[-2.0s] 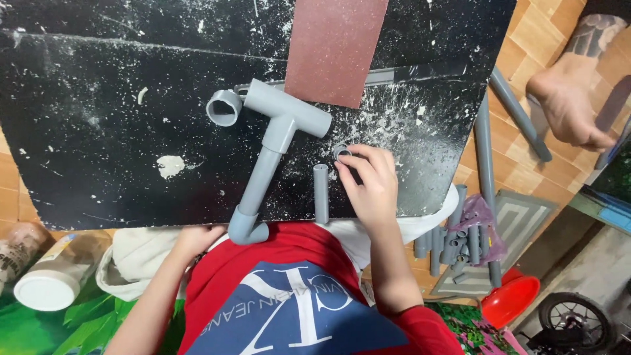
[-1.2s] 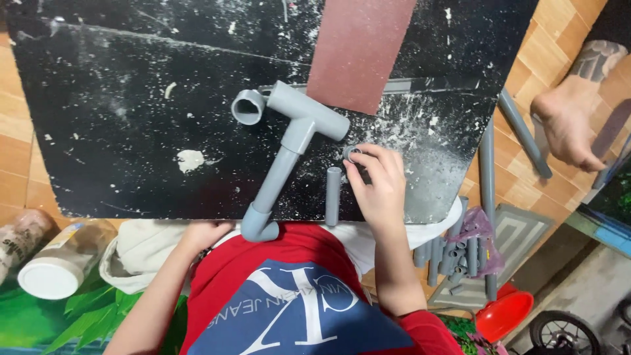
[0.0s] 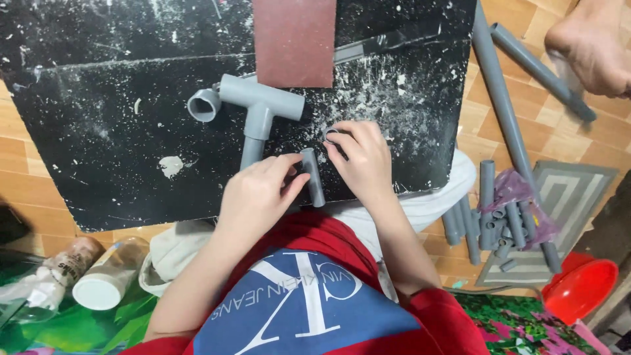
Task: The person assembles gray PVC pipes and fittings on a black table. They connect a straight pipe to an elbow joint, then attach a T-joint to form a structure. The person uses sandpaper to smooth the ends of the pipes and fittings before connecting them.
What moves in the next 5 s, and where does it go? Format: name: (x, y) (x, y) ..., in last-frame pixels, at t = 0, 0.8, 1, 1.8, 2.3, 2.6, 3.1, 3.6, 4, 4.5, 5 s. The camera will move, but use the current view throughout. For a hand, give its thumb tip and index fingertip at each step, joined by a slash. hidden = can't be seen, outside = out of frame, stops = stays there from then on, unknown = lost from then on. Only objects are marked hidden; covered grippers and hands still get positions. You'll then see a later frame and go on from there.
gray PVC assembly with T-joint and elbow: (254, 146) (254, 146) (254, 146) (254, 146) (254, 146) (254, 146) (254, 146) (254, 146) (254, 146) (250, 147) (267, 183)
short gray PVC pipe: (313, 177) (332, 152) (329, 150) (328, 156) (330, 167) (323, 159) (329, 158) stops
bunch of small gray PVC rings: (331, 136) (343, 166) (338, 166) (346, 171) (351, 174) (373, 168) (342, 181) (336, 191) (358, 177) (364, 169) (371, 199)
left hand: (301, 176)/(300, 159) (328, 169)/(332, 152) (326, 169)/(330, 153) (331, 170)/(334, 154) (314, 164)/(321, 145) (310, 164)/(314, 148) (342, 190)/(341, 166) (336, 198)/(337, 183) (304, 157)/(286, 126) (263, 154)/(238, 125) (276, 193)/(267, 160)
right hand: (328, 140)/(329, 136) (344, 171)/(350, 171) (341, 171)/(340, 171) (337, 175)/(353, 184) (336, 178)/(343, 178) (351, 168)/(347, 159) (367, 196)/(322, 185) (372, 201)/(311, 200) (382, 189)/(330, 178) (376, 183)/(337, 166) (354, 200)/(343, 187)

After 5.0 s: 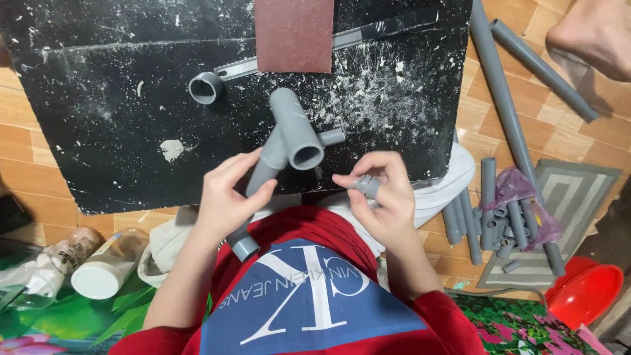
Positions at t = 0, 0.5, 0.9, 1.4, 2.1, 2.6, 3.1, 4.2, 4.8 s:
gray PVC assembly with T-joint and elbow: (266, 173) (288, 181) (281, 177) (280, 173) (282, 172) (282, 173) (281, 175) (278, 174) (214, 175)
bunch of small gray PVC rings: (367, 185) (357, 189) (356, 183) (360, 171) (352, 146) (351, 149) (335, 147) hidden (306, 113)
left hand: (275, 183)/(266, 151) (295, 196)/(289, 163) (289, 188)/(279, 156) (286, 182)/(282, 156) (288, 182)/(284, 156) (288, 182)/(286, 157) (288, 183)/(285, 157) (286, 183)/(282, 156) (225, 181)/(220, 152)
right hand: (350, 186)/(340, 174) (334, 181)/(332, 171) (333, 172)/(336, 172) (338, 160)/(337, 154) (315, 145)/(316, 138) (311, 144)/(312, 136) (319, 149)/(303, 123) (335, 135)/(336, 114) (297, 127)/(295, 98)

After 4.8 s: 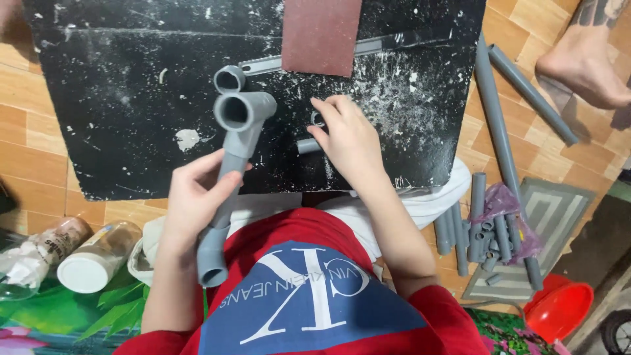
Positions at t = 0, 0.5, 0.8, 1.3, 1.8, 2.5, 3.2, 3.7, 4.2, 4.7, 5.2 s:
gray PVC assembly with T-joint and elbow: (233, 170) (261, 177) (272, 175) (213, 172) (217, 160) (226, 139) (240, 127) stops
short gray PVC pipe: (311, 146) (311, 146) (311, 146) (311, 146) (339, 145) (355, 163) (358, 198) (333, 204) (330, 200) (339, 212) (337, 210)
bunch of small gray PVC rings: (318, 118) (324, 148) (309, 137) (282, 112) stops
left hand: (242, 177)/(238, 149) (269, 183)/(261, 157) (279, 184)/(271, 158) (218, 172)/(223, 152) (222, 167)/(219, 148) (239, 143)/(212, 118) (321, 203)/(325, 171) (324, 222)/(322, 169) (330, 217)/(333, 180) (335, 222)/(338, 191) (338, 241)/(340, 220)
right hand: (313, 130)/(314, 102) (309, 153)/(312, 132) (302, 151)/(301, 120) (351, 151)/(361, 127) (343, 162)/(354, 146) (403, 178)/(408, 174) (346, 206)/(352, 185) (339, 214)/(361, 198) (337, 209)/(354, 197) (347, 220)/(370, 213) (341, 224)/(343, 223)

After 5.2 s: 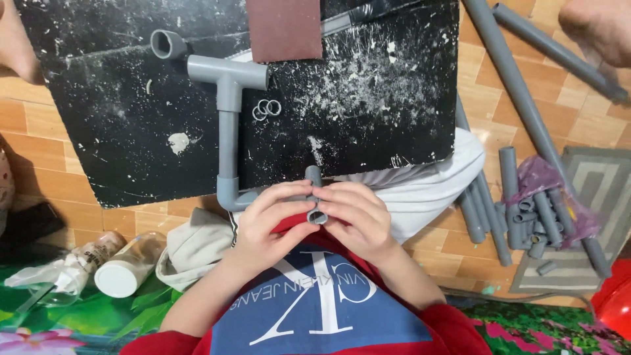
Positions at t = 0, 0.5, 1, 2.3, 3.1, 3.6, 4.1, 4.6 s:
short gray PVC pipe: (314, 192) (317, 182) (312, 175) (325, 172) (327, 170) (327, 170) (327, 172) (333, 178)
left hand: (319, 225)/(316, 202) (309, 221)/(303, 189) (302, 205)/(301, 192) (316, 207)/(315, 181) (316, 207)/(317, 171) (325, 211)/(322, 183) (327, 214)/(321, 189) (326, 218)/(319, 192)
right hand: (319, 207)/(316, 203) (317, 217)/(309, 218) (302, 219)/(313, 180) (321, 206)/(329, 172) (327, 205)/(330, 177) (332, 206)/(332, 183) (332, 206)/(332, 182) (309, 226)/(341, 164)

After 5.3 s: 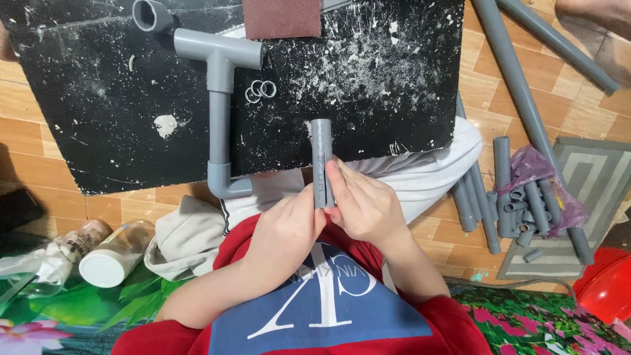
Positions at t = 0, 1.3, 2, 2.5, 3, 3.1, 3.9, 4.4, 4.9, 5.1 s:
short gray PVC pipe: (322, 164) (317, 162) (332, 171) (337, 192) (334, 199) (332, 201) (327, 195) (333, 210) (333, 235) (333, 239)
left hand: (331, 206)/(321, 183) (324, 202)/(312, 183) (313, 200)/(310, 179) (304, 211)/(314, 186) (302, 216)/(305, 184) (301, 216)/(303, 185) (310, 209)/(308, 203) (325, 221)/(323, 220) (318, 240)/(321, 241) (330, 265)/(318, 245)
right hand: (325, 212)/(326, 160) (321, 199)/(321, 167) (337, 199)/(351, 148) (351, 194)/(366, 156) (355, 208)/(380, 186) (351, 211)/(378, 190) (315, 211)/(323, 179) (331, 223)/(329, 196) (329, 245)/(333, 216) (325, 243)/(340, 220)

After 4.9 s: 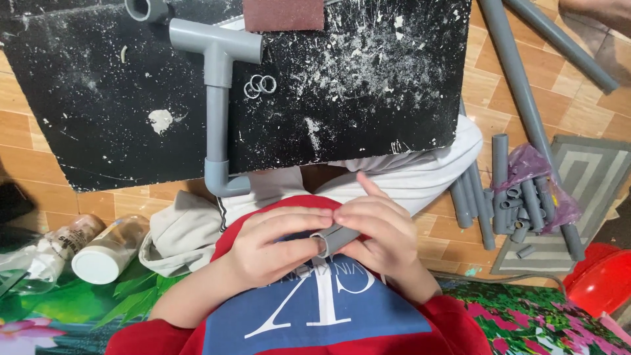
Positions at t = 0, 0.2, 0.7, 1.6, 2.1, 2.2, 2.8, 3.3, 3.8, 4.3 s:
short gray PVC pipe: (336, 238) (336, 242) (336, 252) (278, 206) (269, 167) (267, 160) (282, 158) (290, 153) (313, 159) (318, 160)
long blade with black taped handle: (233, 23) (233, 23) (233, 23) (233, 23) (345, 64) (342, 73) (312, 79) (255, 90) (283, 81) (292, 78)
left hand: (322, 243)/(325, 245) (334, 269)/(322, 249) (331, 275)/(321, 262) (262, 177)/(271, 169) (257, 145)/(281, 123) (253, 142)/(279, 117) (267, 155)/(305, 159) (286, 158)/(304, 165) (300, 164)/(312, 165) (305, 154)/(330, 179)
right hand: (331, 248)/(336, 218) (326, 245)/(344, 223) (329, 273)/(327, 240) (403, 31)/outside (451, 47)/(460, 32) (479, 76)/(493, 66) (371, 185)/(356, 185) (330, 191)/(321, 197) (335, 179)/(328, 195) (333, 171)/(322, 186)

